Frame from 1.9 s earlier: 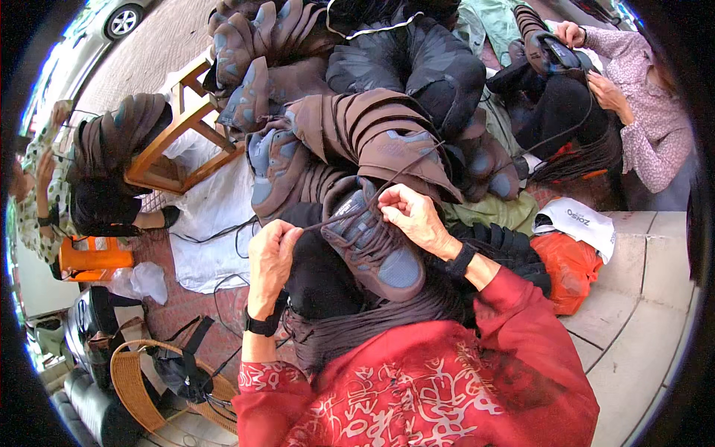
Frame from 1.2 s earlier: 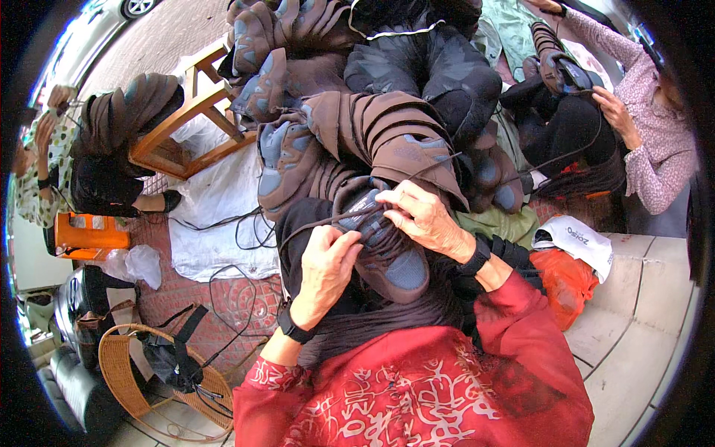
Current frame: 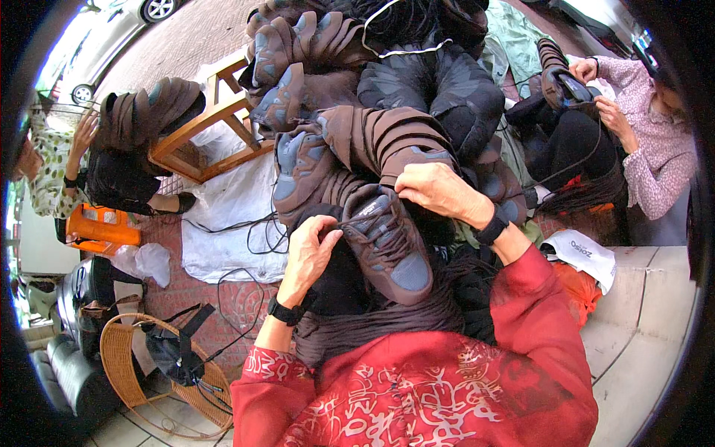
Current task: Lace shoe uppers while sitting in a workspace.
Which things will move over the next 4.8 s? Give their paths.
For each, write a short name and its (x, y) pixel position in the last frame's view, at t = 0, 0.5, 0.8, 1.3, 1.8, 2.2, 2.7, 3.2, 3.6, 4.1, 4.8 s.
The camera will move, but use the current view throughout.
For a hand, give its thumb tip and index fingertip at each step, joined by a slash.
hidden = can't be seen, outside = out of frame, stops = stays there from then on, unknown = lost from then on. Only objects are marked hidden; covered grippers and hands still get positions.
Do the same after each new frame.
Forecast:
brown and blue shoe upper: (388, 244) (402, 251) (404, 251) (398, 248) (406, 257) (405, 266) (402, 267) (406, 265) (396, 261) stops
dark brown shoelace: (372, 221) (357, 219) (380, 200) (391, 218) (390, 224) (375, 197) (362, 207) (389, 216) (374, 216) (377, 204) (370, 214)
left hand: (339, 232)/(333, 226) (395, 248)/(398, 228) (373, 218)/(373, 214) (328, 287)/(325, 278) (274, 247)/(270, 251) (358, 154)/(350, 143) (348, 164)/(351, 157) (365, 210)/(372, 195) (348, 184)/(351, 188) (374, 218)/(378, 213) (368, 210)/(373, 203)
right hand: (402, 194)/(404, 189) (370, 190)/(368, 183) (376, 185)/(375, 177) (455, 161)/(454, 157) (441, 151)/(438, 149) (375, 154)/(368, 148) (347, 160)/(337, 147) (375, 141)/(380, 137) (395, 247)/(399, 243) (374, 172)/(368, 171) (376, 203)/(375, 189)

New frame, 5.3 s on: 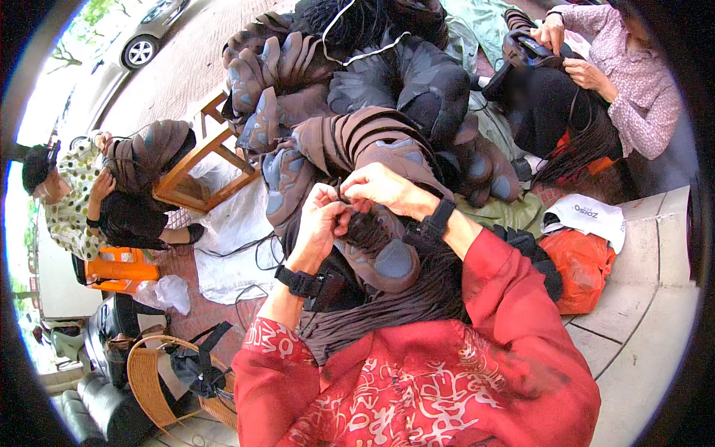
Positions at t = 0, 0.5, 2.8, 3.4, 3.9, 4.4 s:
brown and blue shoe upper: (378, 248) (373, 242) (375, 243) (367, 241) (381, 230) (403, 182)
dark brown shoelace: (346, 207) (340, 207) (364, 227) hidden hidden hidden
left hand: (340, 201)/(332, 195) (340, 201)/(333, 198) (345, 242)/(333, 218) (317, 186)/(311, 169) (374, 168)/(405, 139) (388, 161)/(403, 138)

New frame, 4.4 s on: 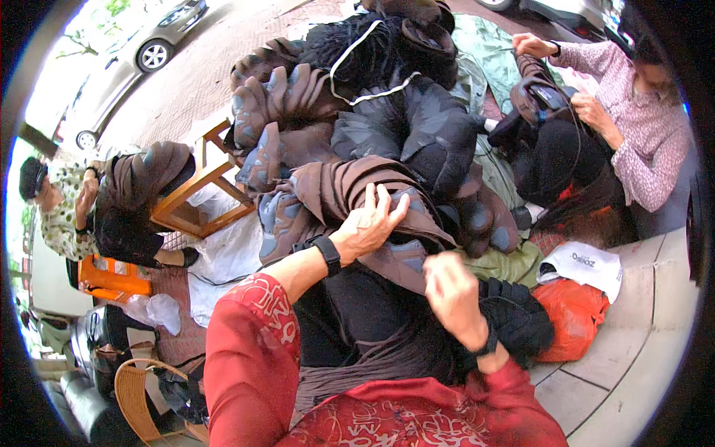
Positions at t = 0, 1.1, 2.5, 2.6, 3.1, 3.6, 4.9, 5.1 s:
brown and blue shoe upper: (400, 255) hidden (401, 190) (401, 190) hidden hidden hidden hidden
curved stack of brown shoe uppers: (366, 203) (303, 231) (405, 212) (437, 231) hidden hidden hidden hidden
nested stack of brown and blue shoe uppers: (285, 223) (285, 223) (372, 330) (406, 339) (423, 251) (324, 233) (333, 278) (336, 274)
left hand: (387, 217)/(405, 195) (245, 221)/(245, 222) (407, 402)/(391, 361) (385, 342)/(370, 281) (352, 282)/(342, 239) (286, 296)/(243, 260) (99, 176)/(102, 173) (84, 136)/(87, 127)
right hand: (424, 279)/(428, 269) (336, 287)/(338, 276) (468, 261)/(462, 224) (502, 278)/(497, 238) (471, 196)/(450, 174) (378, 194)/(366, 196) (383, 235)/(366, 240) (398, 232)/(384, 239)

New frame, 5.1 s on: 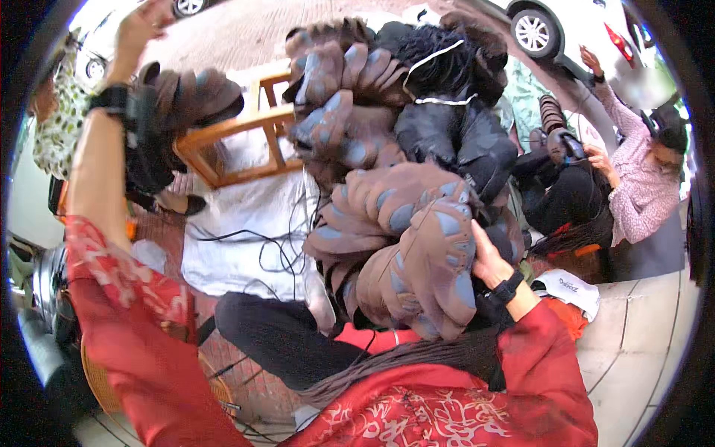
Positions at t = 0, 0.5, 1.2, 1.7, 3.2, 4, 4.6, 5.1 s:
nested stack of brown and blue shoe uppers: (397, 246) (407, 196) (410, 182) stops
brown and blue shoe upper: hidden (419, 291) (409, 279) (396, 272) (414, 279) stops
dark brown shoelace: hidden hidden hidden hidden (480, 322) (531, 353) (455, 349) (475, 308)
left hand: (165, 9)/(169, 4) (420, 224)/(391, 199) (384, 236)/(389, 213) (380, 226)/(375, 207) (388, 350)/(394, 354) (442, 393)/(434, 393) (436, 363)/(433, 360) (402, 362)/(402, 364)
right hand: (467, 217)/(448, 222) (436, 234)/(433, 232) (430, 249)/(431, 242) (409, 249)/(422, 228) (564, 365)/(571, 339) (593, 427)/(628, 398) (476, 343)/(474, 339) (556, 242)/(551, 249)

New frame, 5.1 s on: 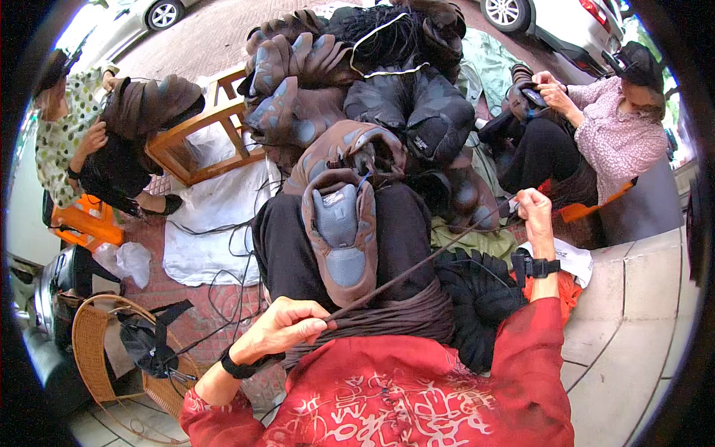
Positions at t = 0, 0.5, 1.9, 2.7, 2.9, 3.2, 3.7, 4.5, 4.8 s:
dark brown shoelace: (419, 266) (429, 268) (357, 185) (372, 180) (371, 184) (360, 184) (368, 224) (355, 240) (352, 239)
left hand: (325, 321)/(331, 326) (340, 310)/(343, 309) (353, 193)/(354, 186) (364, 204)/(363, 179) (365, 203)/(364, 181) (349, 192)/(342, 166) (312, 209)/(309, 203) (343, 239)/(332, 245) (343, 238)/(331, 245)
right hand: (520, 193)/(516, 201) (523, 219)/(532, 209) (360, 186)/(356, 181) (380, 177)/(377, 184) (380, 182)/(379, 193) (366, 183)/(364, 188) (379, 230)/(374, 229) (365, 244)/(369, 241) (366, 243)/(370, 240)

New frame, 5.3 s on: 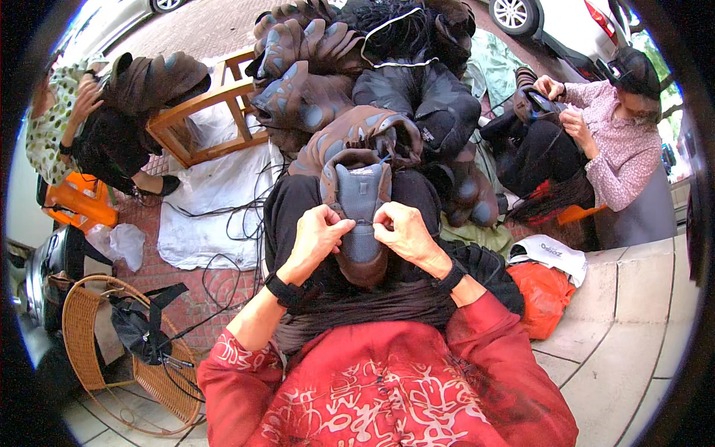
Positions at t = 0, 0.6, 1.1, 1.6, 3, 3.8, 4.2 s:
dark brown shoelace: (364, 223) (360, 221) (359, 220) (353, 220) (357, 223) (355, 223) (348, 224)
left hand: (353, 221)/(338, 227) (352, 221)/(338, 225) (351, 220)/(340, 224) (346, 225)/(339, 223) (351, 224)/(350, 220) (340, 225)/(330, 219) (321, 223)/(306, 226)
right hand: (376, 226)/(379, 221) (369, 218)/(373, 217) (367, 218)/(368, 216) (364, 222)/(357, 215) (363, 227)/(358, 217) (369, 219)/(380, 232) (368, 220)/(377, 233)

